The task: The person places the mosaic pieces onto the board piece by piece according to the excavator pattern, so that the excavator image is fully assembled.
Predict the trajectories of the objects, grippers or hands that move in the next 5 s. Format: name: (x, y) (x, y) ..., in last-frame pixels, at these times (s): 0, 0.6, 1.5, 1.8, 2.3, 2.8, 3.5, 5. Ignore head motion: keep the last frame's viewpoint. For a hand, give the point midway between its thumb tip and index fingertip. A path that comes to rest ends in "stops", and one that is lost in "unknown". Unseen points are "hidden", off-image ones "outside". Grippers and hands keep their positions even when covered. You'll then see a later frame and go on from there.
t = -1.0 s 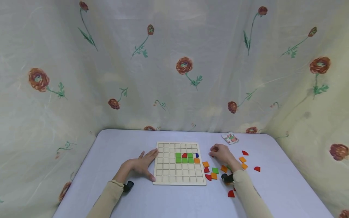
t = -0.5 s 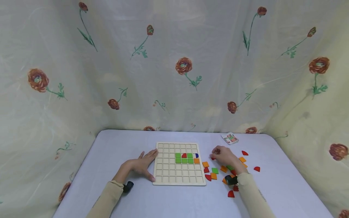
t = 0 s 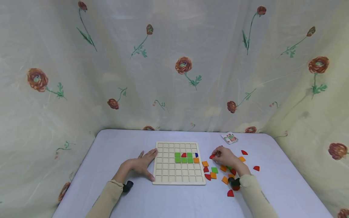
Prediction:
red quarter-circle tile: (212, 156) (190, 161) (178, 166) stops
orange square tile: (205, 163) (205, 163) (205, 163) (205, 163) (205, 163) (205, 163) hidden (185, 167)
right hand: (213, 154) (193, 158) (181, 163) (181, 162) (182, 162) (182, 163) (198, 160) (189, 163)

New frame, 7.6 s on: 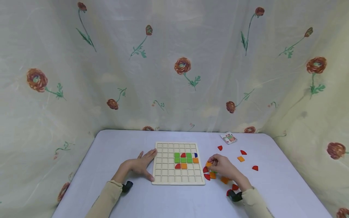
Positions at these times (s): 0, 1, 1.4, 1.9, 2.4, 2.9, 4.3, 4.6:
orange square tile: (209, 165) (190, 166) stops
red quarter-circle tile: (255, 168) (255, 168) (255, 168) (255, 168) (255, 167) (253, 167) (196, 166) (196, 166)
right hand: (210, 161) (192, 163) (206, 159) (246, 163) (254, 165) (249, 166) (198, 163) (200, 161)

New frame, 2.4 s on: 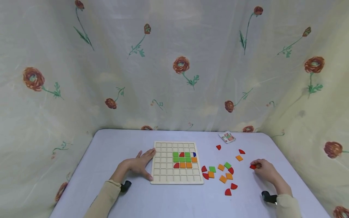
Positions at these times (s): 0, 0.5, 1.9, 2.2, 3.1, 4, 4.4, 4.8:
red quarter-circle tile: (253, 167) (251, 166) (195, 165) stops
red quarter-circle tile: (219, 147) (219, 147) (219, 147) (219, 147) (219, 147) (214, 152) (201, 167) (197, 172)
right hand: (252, 164) (248, 165) (197, 162) (199, 160) (219, 145) (214, 150) (202, 164) (198, 168)

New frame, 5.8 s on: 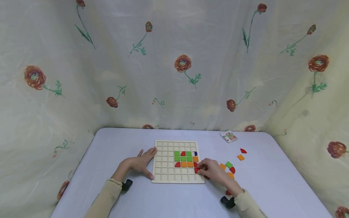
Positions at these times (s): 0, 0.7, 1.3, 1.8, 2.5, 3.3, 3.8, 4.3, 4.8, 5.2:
orange square tile: (240, 157) (240, 157) (240, 157) (234, 156) (192, 170) stops
orange square tile: (222, 167) (222, 167) (222, 167) (222, 167) (222, 167) (222, 167) (223, 166) (222, 166) (200, 167) (185, 172)
right hand: (199, 166) (236, 155) (240, 155) (234, 154) (194, 166) (194, 166) (218, 162) (221, 163) (200, 164) (187, 168)

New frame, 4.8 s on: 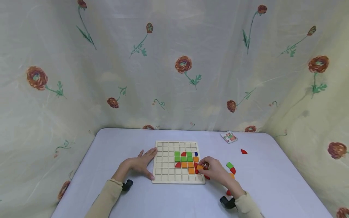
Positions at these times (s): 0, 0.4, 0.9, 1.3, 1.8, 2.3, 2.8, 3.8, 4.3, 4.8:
orange square tile: (200, 167) (185, 172) stops
red quarter-circle tile: (244, 151) (244, 151) (244, 151) (244, 151) (244, 151) (244, 152) (244, 151) (187, 168) (176, 172) (178, 171)
right hand: (201, 164) (187, 169) (186, 167) (188, 166) (219, 158) (245, 151) (243, 150) (189, 164) (179, 168) (179, 168)

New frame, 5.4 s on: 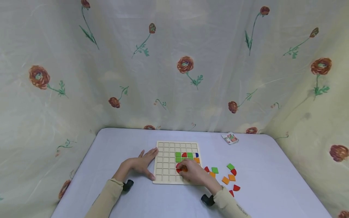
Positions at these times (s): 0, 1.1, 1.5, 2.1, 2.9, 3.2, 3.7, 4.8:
red quarter-circle tile: (234, 172) (233, 170) (235, 170) (238, 168) (239, 169) (234, 166) (202, 154) (178, 150)
right hand: (182, 168) (229, 167) (234, 167) (238, 166) (240, 167) (235, 164) (203, 152) (182, 146)

